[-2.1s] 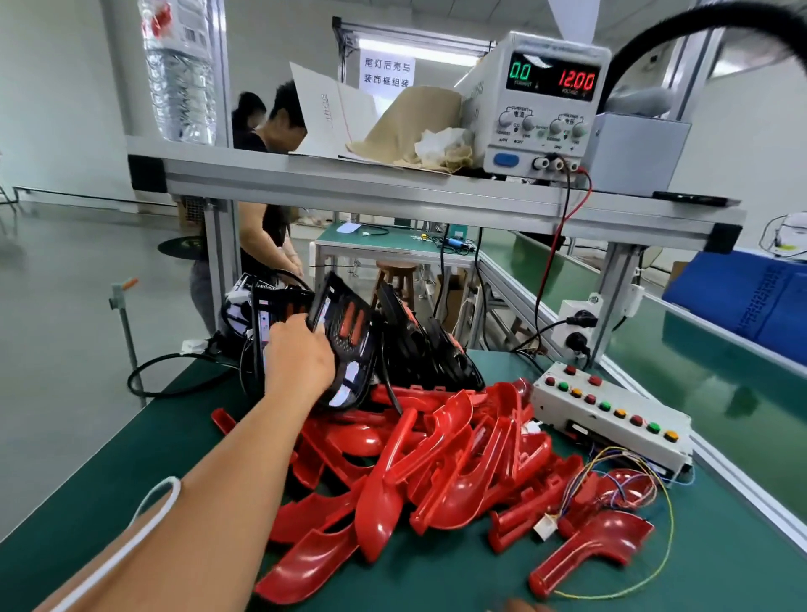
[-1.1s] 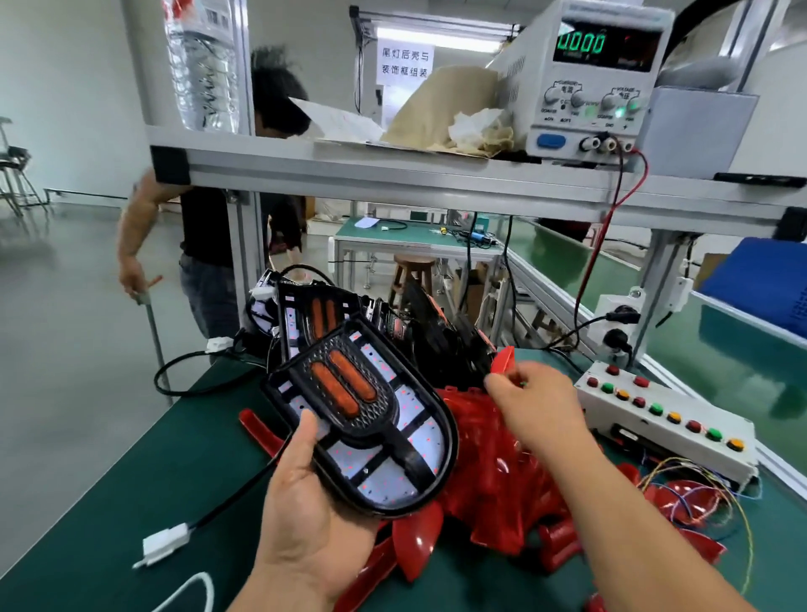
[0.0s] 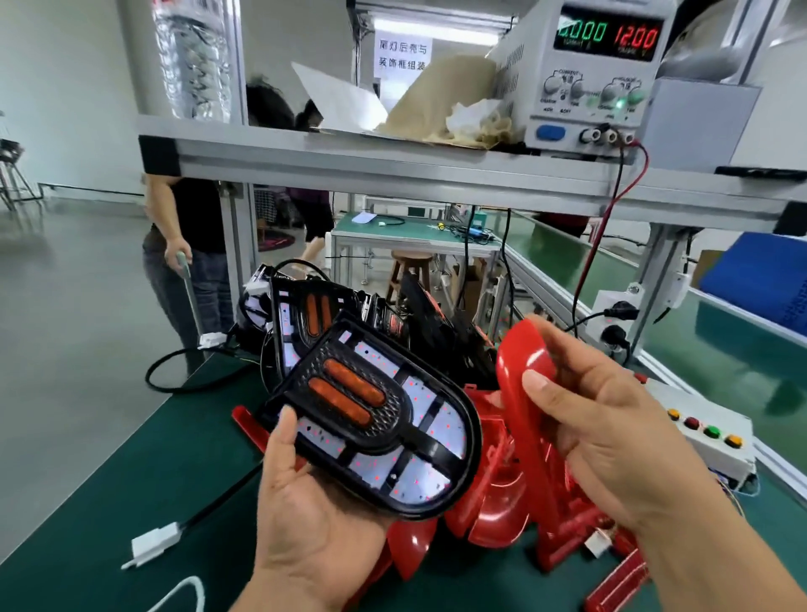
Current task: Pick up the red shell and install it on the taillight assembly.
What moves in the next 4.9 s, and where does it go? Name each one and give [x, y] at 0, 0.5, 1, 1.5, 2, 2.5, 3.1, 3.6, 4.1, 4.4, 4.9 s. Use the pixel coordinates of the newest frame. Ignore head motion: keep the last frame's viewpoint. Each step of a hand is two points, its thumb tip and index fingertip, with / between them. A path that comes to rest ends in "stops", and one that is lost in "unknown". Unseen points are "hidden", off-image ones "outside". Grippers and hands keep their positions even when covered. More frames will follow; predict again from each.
black taillight assembly with cable: [375, 419] [418, 405] [443, 425] [468, 432] [467, 450] [464, 472] [457, 489] [456, 487] [469, 424] [415, 394] [407, 383]
curved red shell: [530, 410] [644, 348] [484, 363] [478, 386] [473, 402] [470, 422] [465, 435] [464, 426] [483, 378] [425, 347] [402, 340]
curved red shell: [502, 505] [502, 505] [502, 505] [502, 505] [502, 505] [502, 505] [502, 505] [502, 505] [502, 505] [502, 505] [528, 542]
left hand: [308, 400]/[379, 378] [382, 438]/[366, 389] [435, 509]/[414, 402] [440, 543]/[418, 404] [409, 408]/[414, 387] [424, 418]/[414, 392] [415, 419]/[409, 404] [399, 404]/[404, 399] [391, 392]/[427, 387] [342, 377]/[377, 371] [331, 384]/[370, 377]
right hand: [523, 389]/[517, 314] [738, 303]/[731, 299] [573, 348]/[569, 359] [554, 395]/[561, 402] [540, 411]/[525, 382] [525, 414]/[515, 408] [525, 441]/[504, 424] [527, 431]/[514, 419] [545, 405]/[524, 394] [558, 422]/[561, 404] outside

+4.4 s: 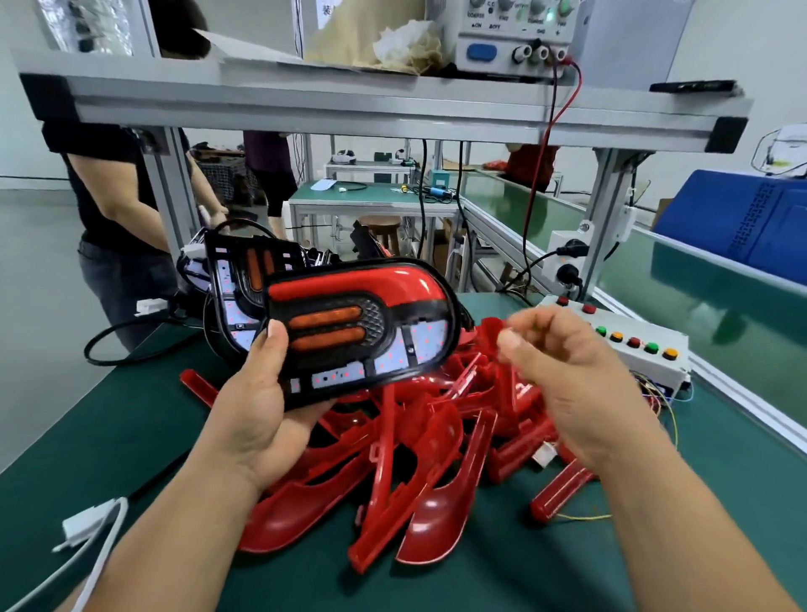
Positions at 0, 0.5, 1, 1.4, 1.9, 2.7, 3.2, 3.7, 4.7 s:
black taillight assembly with cable: [359, 331] [353, 324] [354, 325] [378, 339] [383, 341] [393, 340] [431, 305] [438, 301] [402, 502]
curved red shell: [366, 283] [345, 280] [351, 280] [379, 292] [388, 290] [399, 290] [444, 265] [454, 258] [413, 446]
curved red shell: [450, 502] [470, 453] [434, 316] [397, 373] [400, 381] [411, 377] [425, 344] [429, 339] [411, 566]
bunch of loose red shells: [359, 492] [359, 492] [359, 492] [359, 492] [359, 492] [359, 492] [344, 460] [264, 437] [241, 449]
left hand: [279, 318]/[319, 313] [271, 329]/[314, 320] [275, 327]/[319, 320] [296, 331]/[327, 311] [361, 380]/[331, 308] [373, 385]/[344, 318] [398, 505]/[357, 380] [350, 476]/[323, 357] [225, 371]/[223, 395]
right hand: [493, 337]/[496, 321] [440, 538]/[426, 559] [506, 292]/[491, 283] [437, 333]/[448, 324] [446, 347]/[434, 329] [453, 346]/[445, 321] [485, 325]/[472, 311] [498, 318]/[469, 308] [461, 524]/[460, 453]

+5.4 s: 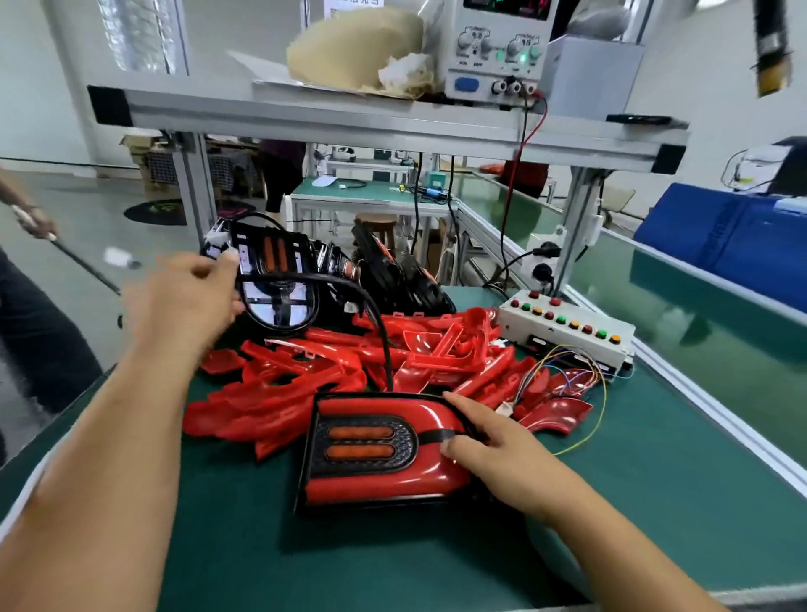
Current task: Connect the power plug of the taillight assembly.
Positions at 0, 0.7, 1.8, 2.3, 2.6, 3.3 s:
curved red shell: [391, 485] [440, 467] stops
white test connector with colored wires: [504, 409] [504, 409] [502, 407] [476, 317] [461, 327] [456, 336]
left hand: [225, 251]/[230, 279] [357, 271]/[382, 268] [401, 338]/[414, 309] [410, 299]/[396, 329] [441, 309]/[422, 335] [443, 315]/[430, 342]
right hand: [437, 438]/[436, 384] [473, 296]/[469, 278] [498, 399]/[491, 389] [470, 323]/[474, 327] [464, 334]/[465, 333] [461, 343]/[462, 344]

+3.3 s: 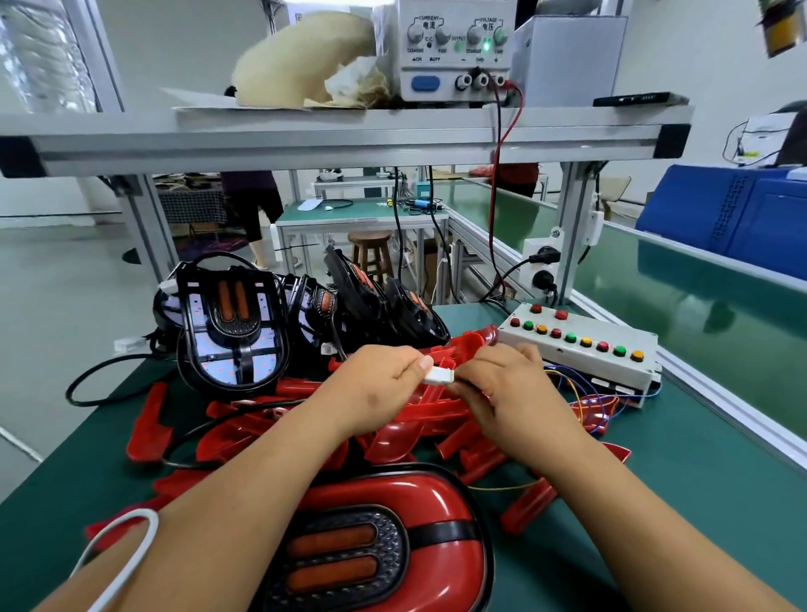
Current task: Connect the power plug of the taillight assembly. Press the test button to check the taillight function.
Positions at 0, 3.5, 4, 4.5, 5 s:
black taillight assembly with cable: [372, 549] [390, 493] stops
curved red shell: [385, 493] [401, 440] stops
curved red shell: [429, 584] [406, 536] stops
white test connector with colored wires: [448, 376] [467, 366] stops
left hand: [429, 355]/[415, 390] [337, 540]/[311, 414] [341, 546]/[322, 417] [344, 586]/[325, 436] [346, 546]/[316, 417]
right hand: [454, 385]/[455, 386] [497, 339]/[527, 336] [540, 335]/[591, 330] [544, 349]/[601, 343] [525, 341]/[547, 324]

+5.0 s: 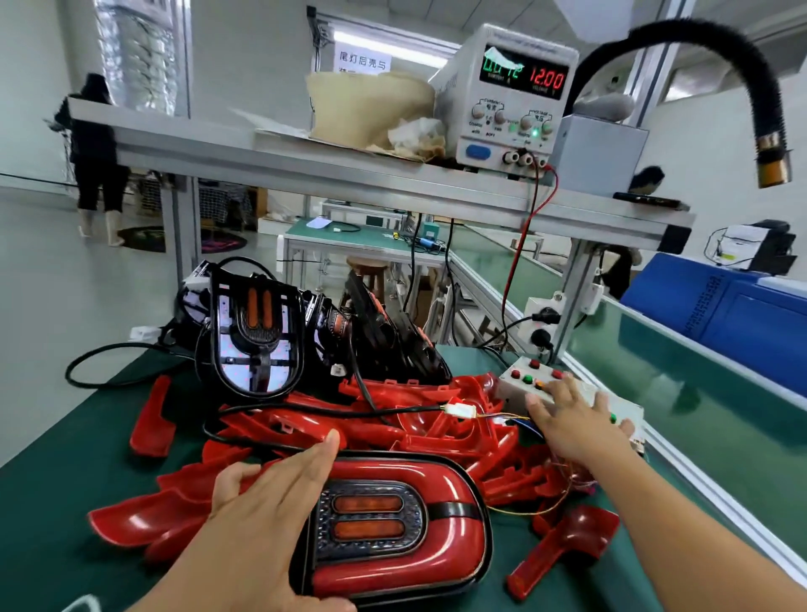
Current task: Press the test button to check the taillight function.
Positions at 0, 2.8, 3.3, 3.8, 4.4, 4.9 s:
curved red shell: [406, 472] [394, 475] [404, 474] [399, 484] [416, 499] [455, 520]
left hand: [341, 576]/[333, 440] [362, 586]/[305, 430] [357, 600]/[334, 436] outside/[329, 423] outside/[337, 427] [326, 428]/[302, 361]
right hand: [527, 396]/[546, 383] [507, 372]/[526, 381] [616, 430]/[611, 427] [607, 426]/[604, 426] [607, 426]/[608, 428] [441, 413]/[456, 399]

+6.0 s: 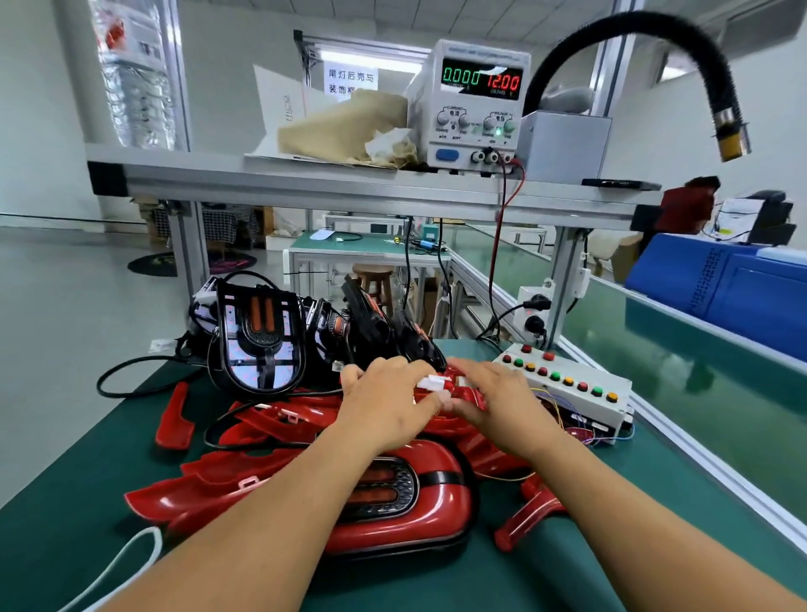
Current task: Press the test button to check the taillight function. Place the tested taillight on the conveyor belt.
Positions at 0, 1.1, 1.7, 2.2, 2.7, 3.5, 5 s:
black taillight assembly with cable: [397, 495] [402, 394] [302, 349] [344, 377] [387, 406] [482, 410] [748, 387]
curved red shell: [422, 454] [413, 357] [340, 314] [383, 351] [428, 390] [540, 405] outside
curved red shell: [410, 527] hidden [278, 377] [312, 398] [345, 419] [445, 420] [728, 375]
white test connector with colored wires: [448, 394] [465, 385] stops
left hand: [446, 381]/[435, 371] [160, 272]/[176, 259] [276, 334]/[307, 319] unknown
right hand: [439, 397]/[445, 355] [365, 446]/[407, 335] [385, 336]/[402, 292] unknown

